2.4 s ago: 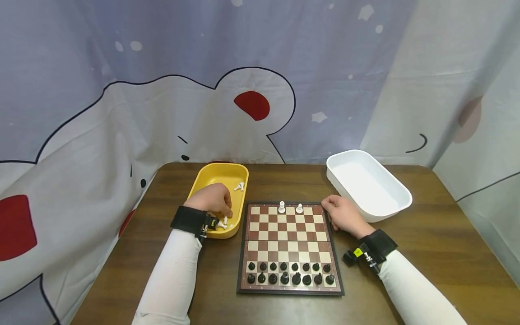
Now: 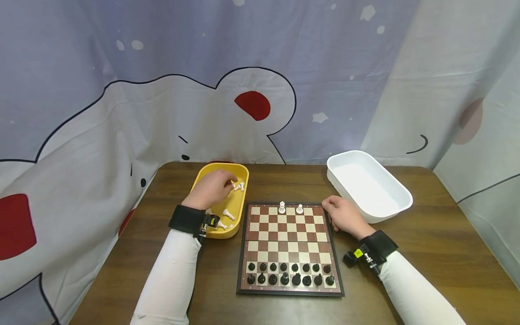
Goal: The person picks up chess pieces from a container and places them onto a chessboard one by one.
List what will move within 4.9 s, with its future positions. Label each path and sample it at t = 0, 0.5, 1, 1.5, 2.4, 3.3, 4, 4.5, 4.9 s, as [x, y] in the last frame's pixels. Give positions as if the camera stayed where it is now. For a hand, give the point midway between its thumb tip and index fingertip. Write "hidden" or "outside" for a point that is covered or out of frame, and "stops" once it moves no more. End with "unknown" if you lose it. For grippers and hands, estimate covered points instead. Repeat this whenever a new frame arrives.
white chess pawn: [233, 184] [242, 188] hidden hidden hidden [313, 220] [322, 221] hidden hidden
left hand: [233, 184] [243, 182] [258, 188] [272, 194] [296, 209] [311, 216] [317, 217] stops

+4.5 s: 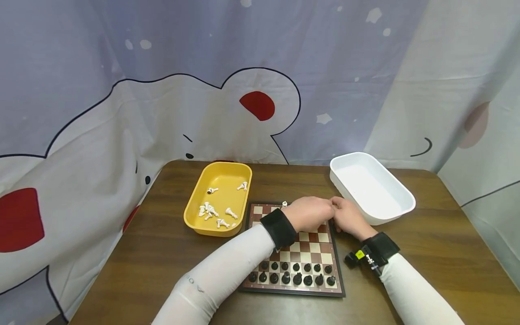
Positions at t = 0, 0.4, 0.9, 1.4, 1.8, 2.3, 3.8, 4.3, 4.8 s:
left hand: [321, 218] [323, 218] [324, 217] [324, 218] [324, 217] [319, 211] [236, 188] [234, 209] [235, 215]

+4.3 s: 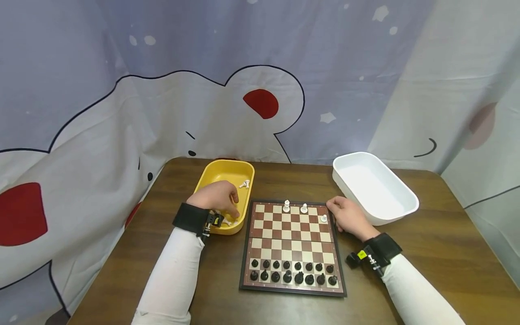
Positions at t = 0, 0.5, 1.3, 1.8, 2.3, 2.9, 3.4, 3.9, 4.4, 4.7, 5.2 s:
tall white chess piece: hidden hidden hidden [237, 194] [241, 188] [248, 188] [256, 189] [269, 194] [283, 201] [289, 202] [296, 202]
left hand: [236, 207] [237, 213] [234, 210] [238, 196] [242, 189] [247, 187] [255, 188] [268, 192] [282, 200] [287, 200] [294, 199]

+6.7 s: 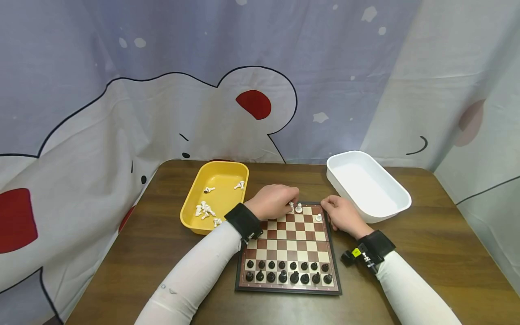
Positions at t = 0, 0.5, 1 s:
left hand: [290, 203] [292, 201] [274, 186]

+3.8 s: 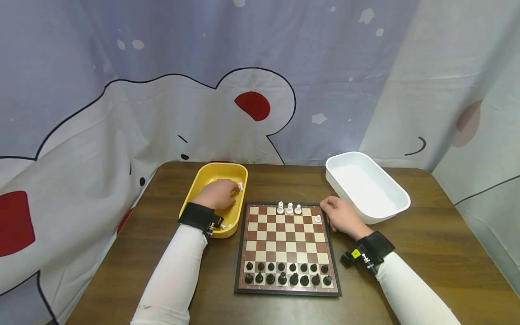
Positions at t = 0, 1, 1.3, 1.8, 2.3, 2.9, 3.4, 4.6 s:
white chess pawn: hidden hidden [240, 192] [239, 192] [239, 194] [238, 196] [236, 204] [236, 204]
left hand: [236, 194] [236, 195] [235, 199] [234, 197] [234, 197] [232, 197] [231, 194] [237, 181]

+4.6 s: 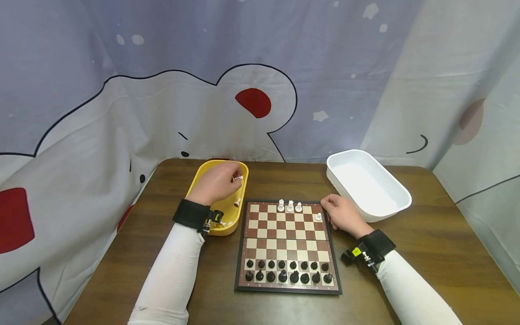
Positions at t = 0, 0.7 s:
white chess pawn: [239, 178] [253, 180]
left hand: [237, 179] [251, 180]

